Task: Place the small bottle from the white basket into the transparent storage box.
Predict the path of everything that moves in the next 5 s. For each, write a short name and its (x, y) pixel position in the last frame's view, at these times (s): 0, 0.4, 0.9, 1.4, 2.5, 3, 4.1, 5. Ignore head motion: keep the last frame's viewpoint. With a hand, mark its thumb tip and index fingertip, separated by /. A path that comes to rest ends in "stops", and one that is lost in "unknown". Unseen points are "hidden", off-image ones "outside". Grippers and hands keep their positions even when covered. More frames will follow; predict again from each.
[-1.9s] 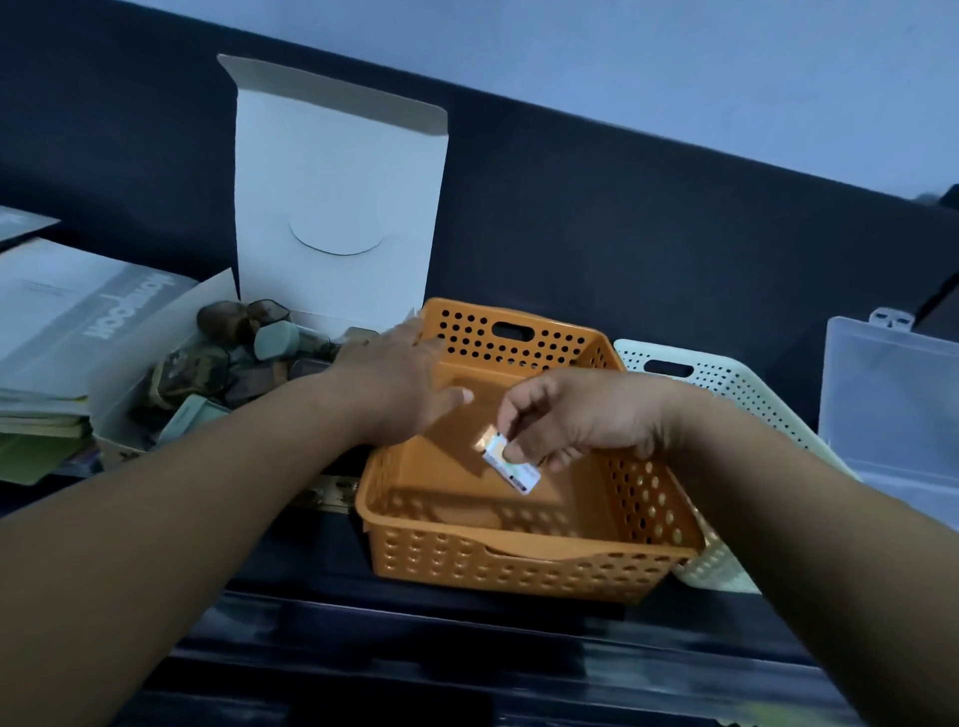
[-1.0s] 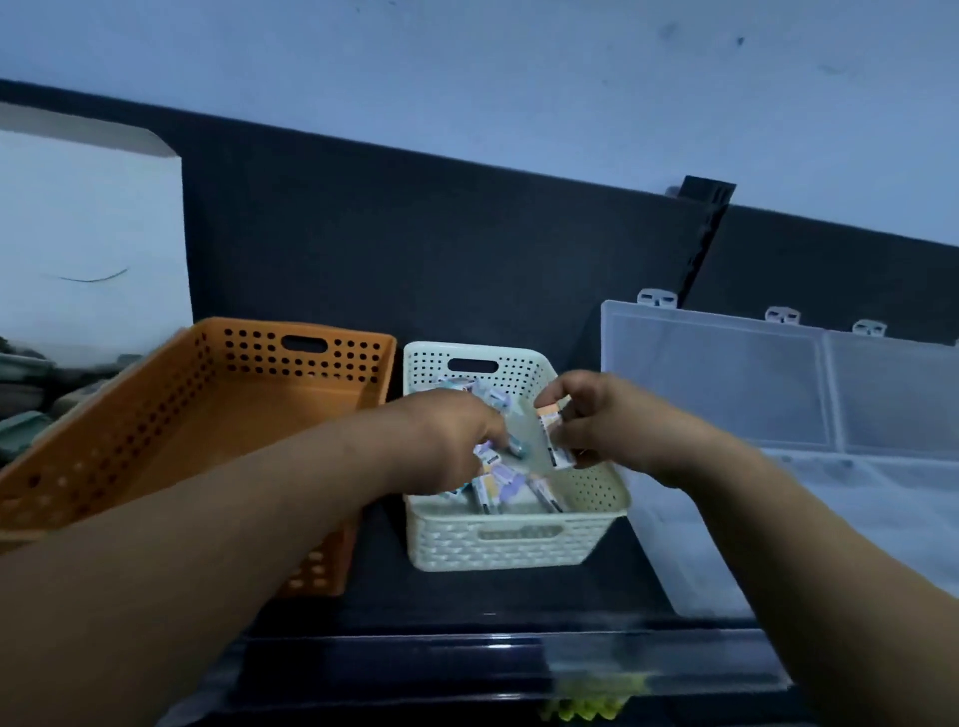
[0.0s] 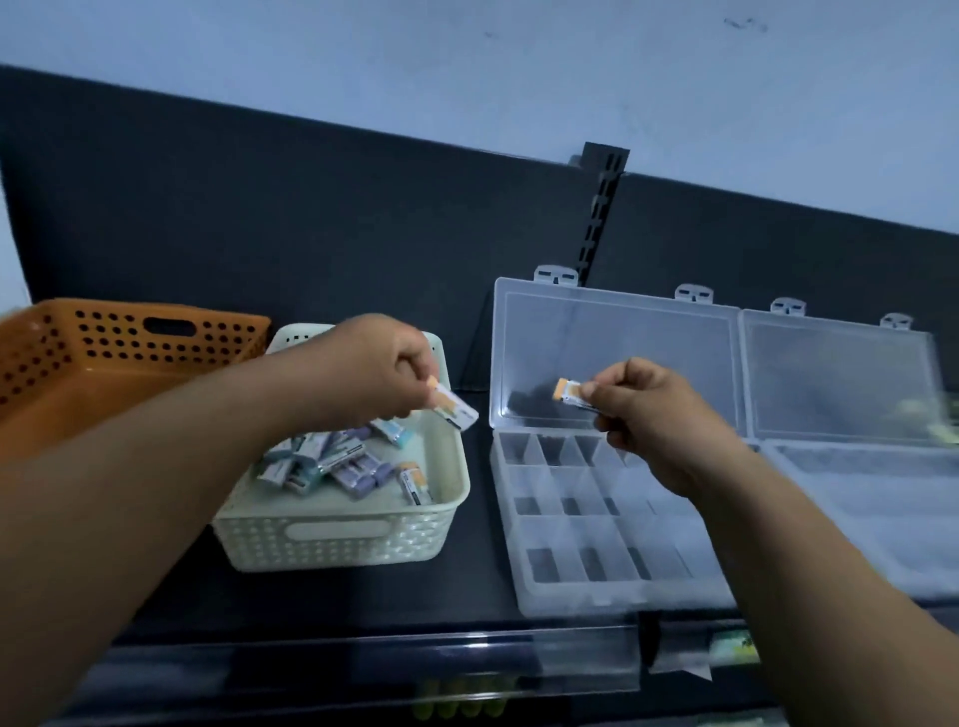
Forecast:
small orange-capped white bottle: (575, 394) (576, 416) (559, 435) (597, 347) (555, 442) (550, 442) hidden hidden
small orange-capped white bottle: (453, 405) (520, 416) (517, 444) (515, 447) (514, 449) (514, 449) hidden hidden
left hand: (437, 400)/(434, 394) (513, 390)/(519, 398) (513, 414)/(516, 422) (506, 420)/(515, 423) (510, 415)/(517, 418) (514, 418)/(518, 413) (341, 436)/(329, 404) (262, 387)/(299, 382)
right hand: (581, 391)/(593, 394) (582, 406)/(584, 396) (558, 420)/(559, 416) (602, 368)/(608, 359) (547, 426)/(554, 434) (550, 440)/(552, 430) (357, 474)/(337, 417) (362, 470)/(339, 435)

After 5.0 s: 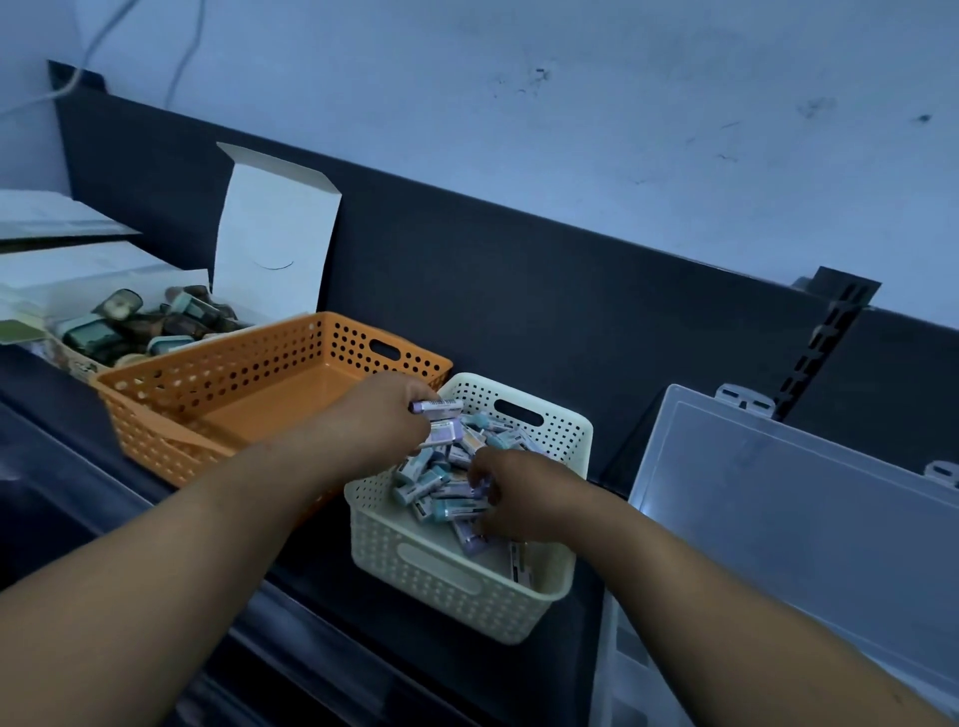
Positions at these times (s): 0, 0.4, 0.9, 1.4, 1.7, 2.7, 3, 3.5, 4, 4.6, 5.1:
small teal-capped white bottle: hidden hidden (651, 468) (764, 597) (741, 614) stops
small purple-capped white bottle: (436, 408) (443, 410) (558, 413) (719, 486) (705, 490) (793, 541) (869, 575) (855, 655) (842, 666) stops
small purple-capped white bottle: (444, 433) (446, 438) (563, 455) (727, 518) (713, 521) (795, 577) (841, 595) (823, 553) (836, 599) (787, 638) (784, 641)
left hand: (424, 418)/(453, 424) (426, 422)/(457, 412) (554, 424)/(563, 421) (713, 486)/(730, 490) (695, 492)/(715, 496) (810, 543)/(796, 524) (845, 577)/(844, 545) (806, 572)/(848, 565) (845, 591)/(840, 597) (799, 605)/(791, 607) (682, 499)/(687, 460)
right hand: (477, 524)/(469, 483) (466, 527)/(471, 507) (659, 464)/(632, 432) (773, 593)/(784, 588) (748, 605)/(758, 606) (807, 562)/(812, 563) (875, 593)/(850, 522) (870, 642)/(889, 643) (853, 653)/(869, 645) (853, 658)/(862, 648) (745, 538)/(758, 532)

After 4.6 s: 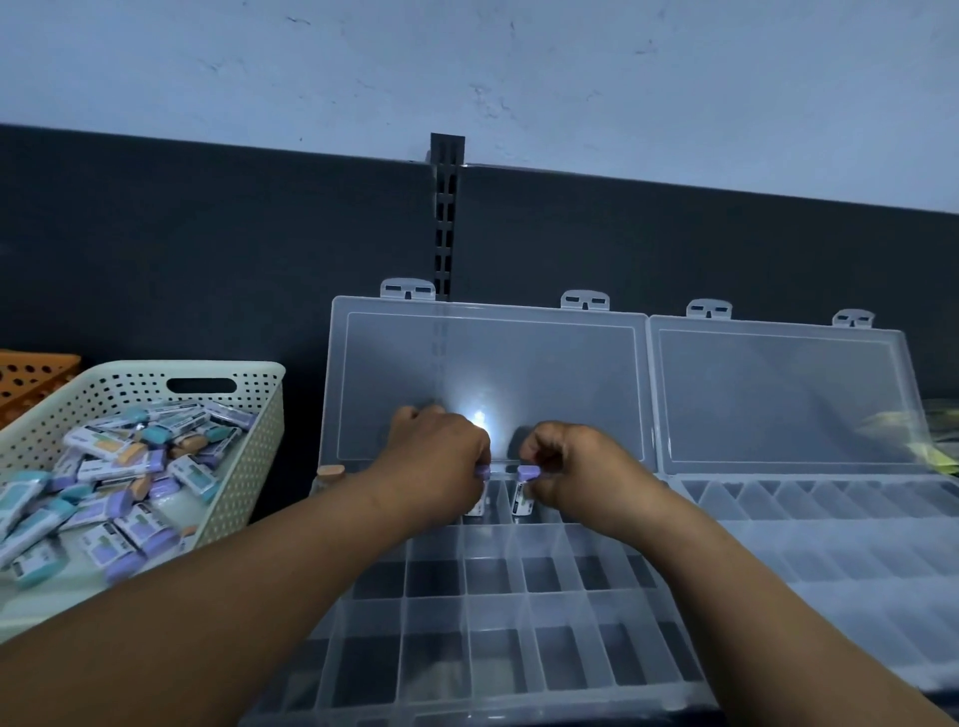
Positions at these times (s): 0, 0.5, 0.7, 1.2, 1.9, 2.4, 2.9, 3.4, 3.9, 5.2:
small purple-capped white bottle: hidden hidden hidden hidden hidden (255, 403) (585, 434) (578, 472) (562, 491) (584, 504)
small purple-capped white bottle: hidden hidden hidden hidden (83, 473) (306, 385) (618, 418) (646, 472) (619, 494) (622, 491)
small purple-capped white bottle: hidden hidden hidden hidden hidden (290, 396) (652, 451) (708, 473) hidden (702, 492)
left hand: (481, 459)/(481, 463) (333, 414)/(339, 371) (167, 428)/(170, 389) (86, 514)/(129, 478) (98, 500)/(102, 495) (281, 389)/(284, 388) (595, 415)/(590, 431) (584, 443)/(580, 449) (572, 460)/(564, 461) (625, 467)/(606, 434)
right hand: (525, 482)/(528, 471) (396, 426)/(397, 416) (224, 437)/(215, 413) (72, 575)/(133, 527) (139, 472)/(116, 457) (350, 385)/(311, 371) (617, 406)/(606, 397) (631, 450)/(646, 456) (605, 479)/(604, 474) (658, 468)/(675, 480)

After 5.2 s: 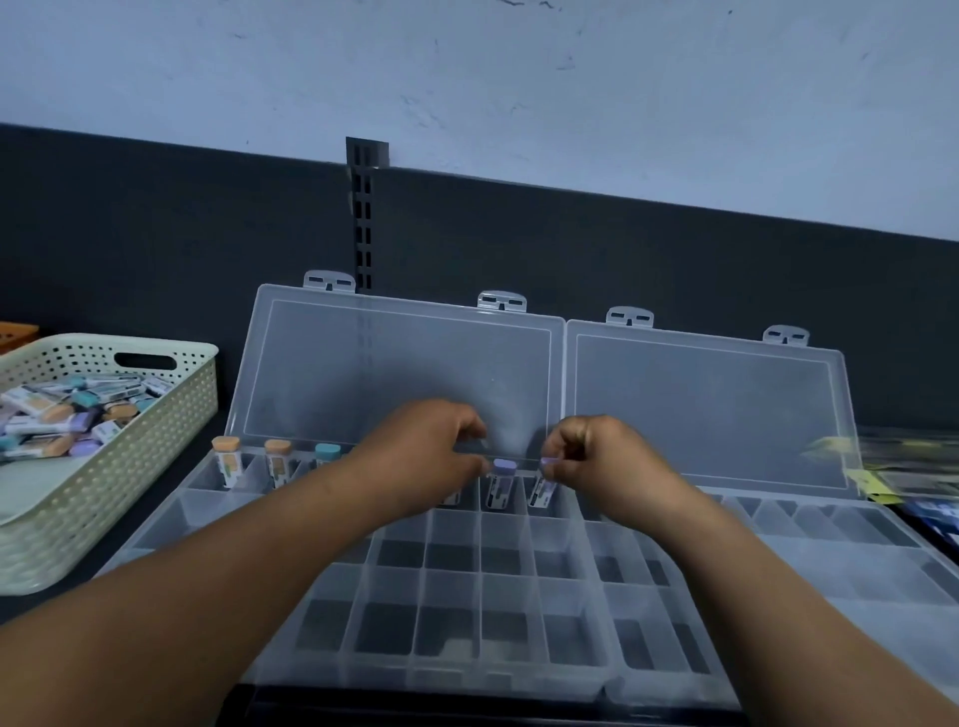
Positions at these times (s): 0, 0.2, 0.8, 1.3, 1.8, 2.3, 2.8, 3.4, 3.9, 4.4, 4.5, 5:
small purple-capped white bottle: (545, 483) (538, 490) (426, 470) stops
small orange-capped white bottle: hidden hidden hidden hidden hidden hidden outside (107, 422) (188, 497) (196, 509) stops
small orange-capped white bottle: hidden hidden hidden hidden hidden hidden hidden (245, 376) (271, 479) (256, 513) stops
small purple-capped white bottle: hidden hidden hidden hidden hidden hidden (30, 362) (242, 381) (293, 440) (261, 473) (255, 477) (267, 452)
left hand: (494, 457)/(489, 427) (476, 460)/(473, 434) (364, 431)/(366, 383) (60, 410)/(44, 309) outside outside outside (111, 401)/(112, 388) (192, 471)/(206, 475) (188, 481)/(214, 485) (192, 480)/(217, 484) (201, 484)/(226, 469)
right hand: (542, 465)/(549, 476) (537, 476)/(545, 488) (443, 425)/(440, 379) (100, 409)/(120, 330) outside/(14, 385) (54, 428)/(65, 401) (35, 388)/(23, 391) (217, 401)/(203, 394) (274, 465)/(255, 462) (254, 496)/(241, 494) (247, 498)/(233, 498) (246, 475)/(241, 478)

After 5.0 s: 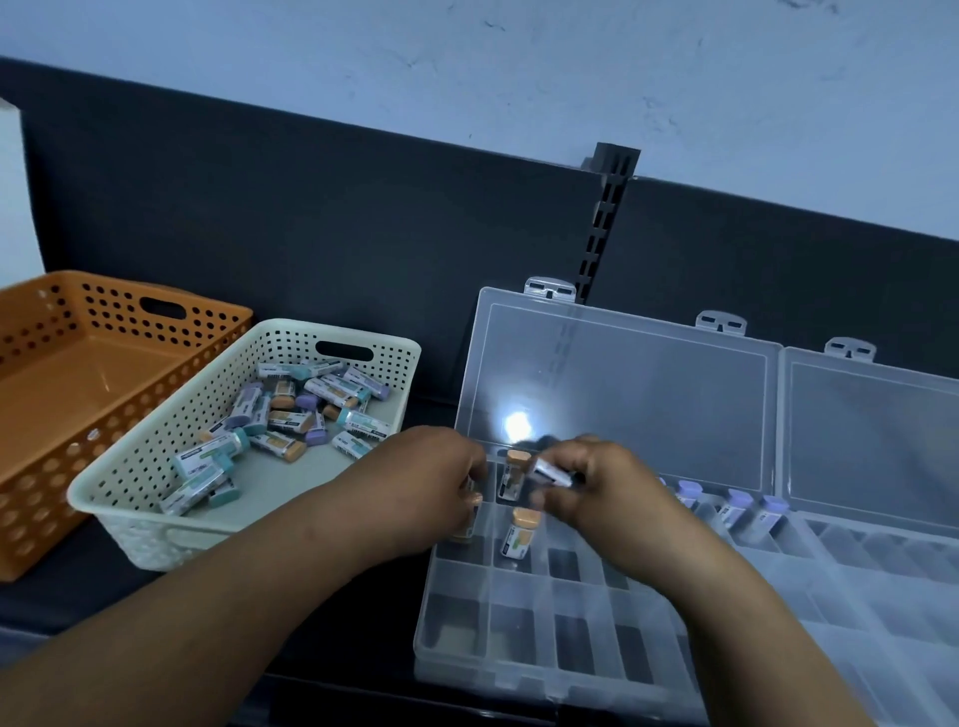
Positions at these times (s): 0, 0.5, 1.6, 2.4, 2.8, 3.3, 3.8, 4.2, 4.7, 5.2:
small purple-capped white bottle: (551, 472) (578, 463) (568, 537) hidden hidden hidden hidden (566, 540) stops
small purple-capped white bottle: hidden hidden hidden hidden hidden hidden hidden (300, 408) (484, 408) (634, 451)
small teal-capped white bottle: hidden hidden hidden hidden hidden hidden (351, 410) (389, 382) (556, 385) (688, 424)
small teal-capped white bottle: hidden hidden hidden hidden hidden hidden (374, 399) (415, 390) (586, 427) (731, 482)
left hand: (478, 495)/(491, 480) (560, 466)/(562, 466) (518, 527)/(516, 485) (312, 449)/(297, 353) (293, 474)/(302, 400) (268, 446)/(300, 428) (258, 442)/(289, 424) (314, 414)/(307, 385) (488, 378)/(476, 376) (635, 429)/(635, 422)
right hand: (528, 492)/(530, 496) (565, 481)/(573, 463) (569, 526)/(569, 520) (347, 426)/(334, 365) (325, 463)/(334, 418) (324, 413)/(314, 401) (355, 387)/(330, 367) (391, 367)/(375, 339) (567, 391)/(574, 374) (688, 429)/(707, 430)

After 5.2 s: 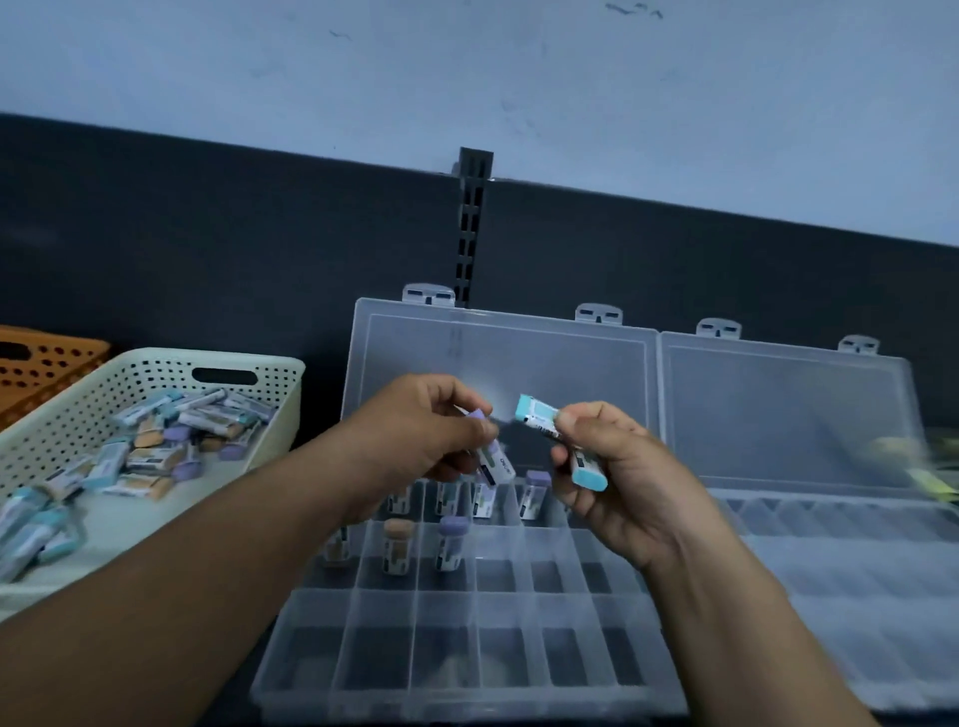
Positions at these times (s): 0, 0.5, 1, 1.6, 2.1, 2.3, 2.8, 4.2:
small purple-capped white bottle: (491, 450) (519, 464) (510, 512) (492, 545) (490, 556) (490, 556) (490, 556) hidden
small teal-capped white bottle: (542, 417) (560, 463) (567, 515) (551, 546) (555, 549) (555, 549) (555, 549) hidden
small teal-capped white bottle: (587, 469) (619, 539) (609, 489) (618, 508) (625, 524) (630, 522) (609, 541) hidden
left hand: (494, 428)/(493, 421) (534, 458)/(532, 443) (529, 494)/(532, 495) (505, 524)/(509, 522) (524, 524)/(519, 491) (542, 497)/(531, 437) (549, 504)/(522, 417) (62, 457)/(57, 371)
right hand: (547, 422)/(561, 421) (549, 462)/(532, 432) (554, 496)/(564, 502) (547, 528)/(551, 532) (594, 517)/(583, 502) (624, 512)/(609, 493) (604, 532)/(607, 527) (139, 471)/(150, 432)

